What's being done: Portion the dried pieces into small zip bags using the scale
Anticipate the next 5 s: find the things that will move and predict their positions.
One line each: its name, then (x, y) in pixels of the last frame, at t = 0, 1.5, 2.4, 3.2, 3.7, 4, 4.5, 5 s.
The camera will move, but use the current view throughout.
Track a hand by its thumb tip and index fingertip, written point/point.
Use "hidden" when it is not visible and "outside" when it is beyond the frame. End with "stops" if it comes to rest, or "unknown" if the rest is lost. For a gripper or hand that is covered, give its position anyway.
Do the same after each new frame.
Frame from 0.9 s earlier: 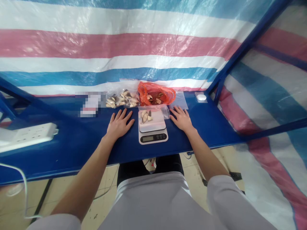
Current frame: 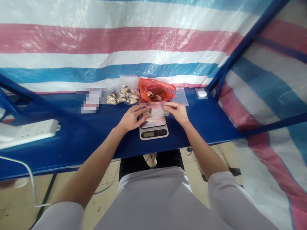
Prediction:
small clear zip bag of dried pieces: (154, 112) (139, 97) (140, 97) (141, 99) (139, 101) (140, 98) stops
left hand: (147, 117)/(149, 109) (145, 98)/(140, 88) (145, 99)/(140, 90) (149, 102)/(144, 89) stops
right hand: (164, 107)/(164, 105) (151, 96)/(148, 92) (152, 95)/(150, 96) (150, 90)/(147, 91) (143, 96)/(141, 101) (148, 91)/(144, 92) (158, 97)/(155, 97) (158, 97)/(154, 97)

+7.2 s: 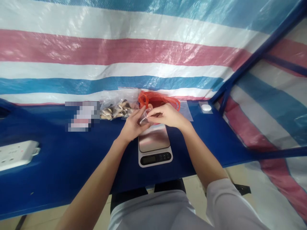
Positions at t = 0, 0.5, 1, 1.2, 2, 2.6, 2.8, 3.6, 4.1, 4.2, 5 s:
small clear zip bag of dried pieces: (144, 119) (152, 128) (155, 128) (155, 128) (155, 128) (155, 128) (155, 128) (157, 131) (157, 131) (155, 132) (157, 130)
left hand: (152, 125)/(147, 106) (145, 136)/(143, 121) (143, 133)/(143, 120) (134, 132)/(134, 122) (134, 133)/(133, 123) (134, 133)/(133, 123) (134, 133)/(132, 123) (146, 134)/(148, 126) (149, 132)/(151, 124) (150, 128)/(151, 119) (155, 116)/(153, 117)
right hand: (149, 119)/(146, 120) (168, 128)/(167, 127) (177, 126)/(174, 126) (179, 122)/(177, 120) (174, 129)/(173, 121) (174, 129)/(173, 121) unknown

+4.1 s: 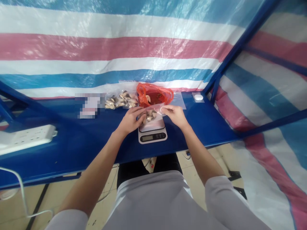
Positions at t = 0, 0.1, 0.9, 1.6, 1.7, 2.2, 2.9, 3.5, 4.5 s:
left hand: (146, 115)/(147, 110) (146, 111)/(147, 106) (149, 100)/(148, 102) (142, 98)/(141, 100) (141, 99)/(141, 101) (141, 100)/(141, 102) (142, 101)/(141, 103) (140, 100)/(139, 102) (141, 102)/(140, 104)
right hand: (161, 110)/(159, 110) (159, 108)/(156, 107) (159, 99)/(159, 94) (156, 96)/(156, 98) (155, 97)/(156, 99) (155, 99)/(155, 101) (156, 99)/(155, 101) (155, 100)/(155, 104) (153, 101)/(153, 105)

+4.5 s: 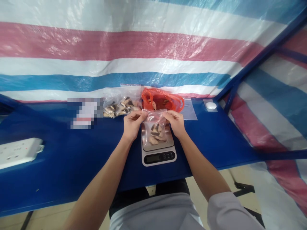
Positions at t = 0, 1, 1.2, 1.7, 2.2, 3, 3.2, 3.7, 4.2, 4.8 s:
left hand: (147, 113)/(145, 114) (149, 114)/(147, 114) (150, 114)/(148, 114) (150, 114)/(148, 114) (152, 113)/(150, 113) (154, 114)/(151, 114) (155, 115)/(153, 113) (154, 115)/(153, 113) (156, 117)/(154, 115) (157, 117)/(154, 115)
right hand: (162, 112)/(161, 116) (161, 113)/(160, 117) (161, 113)/(160, 117) (160, 114)/(160, 115) (160, 113)/(159, 115) (159, 114)/(158, 117) (160, 113)/(159, 120) (160, 114)/(160, 119) (160, 115)/(160, 122) (161, 115)/(161, 123)

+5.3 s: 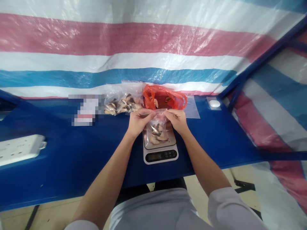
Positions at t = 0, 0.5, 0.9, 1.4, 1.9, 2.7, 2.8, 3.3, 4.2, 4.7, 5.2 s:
left hand: (157, 113)/(154, 113) (156, 113)/(154, 113) (154, 113)/(153, 114) (149, 110)/(148, 113) (152, 111)/(150, 111) (153, 111)/(151, 111) (154, 112)/(152, 112) (156, 112)/(153, 113) (157, 113)/(155, 113) (157, 114)/(155, 112) (153, 111)/(153, 112)
right hand: (164, 111)/(163, 120) (163, 112)/(162, 119) (163, 111)/(163, 119) (164, 110)/(163, 117) (163, 111)/(161, 116) (161, 112)/(159, 114) (161, 112)/(160, 113) (160, 112)/(159, 114) (161, 112)/(159, 116) (161, 113)/(159, 115) (163, 110)/(161, 111)

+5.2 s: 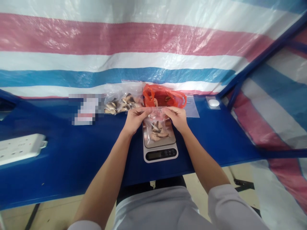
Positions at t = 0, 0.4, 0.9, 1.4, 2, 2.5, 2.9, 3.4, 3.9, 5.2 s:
small clear zip bag of dried pieces: (157, 125) (156, 124) (144, 116) (118, 96) (122, 99) (123, 101) (123, 100) (129, 102) stops
left hand: (153, 111)/(153, 111) (147, 108)/(147, 112) (132, 101)/(134, 107) (102, 102)/(101, 94) (113, 107)/(116, 97) (118, 110)/(118, 97) (118, 109)/(119, 96) (131, 122)/(132, 110) (137, 127)/(136, 115) (137, 127)/(136, 116)
right hand: (162, 110)/(161, 111) (164, 108)/(161, 109) (149, 113)/(149, 109) (121, 90)/(121, 89) (115, 87)/(113, 84) (122, 109)/(120, 98) (124, 108)/(119, 99) (168, 119)/(163, 113) (177, 120)/(174, 116) (177, 121)/(175, 115)

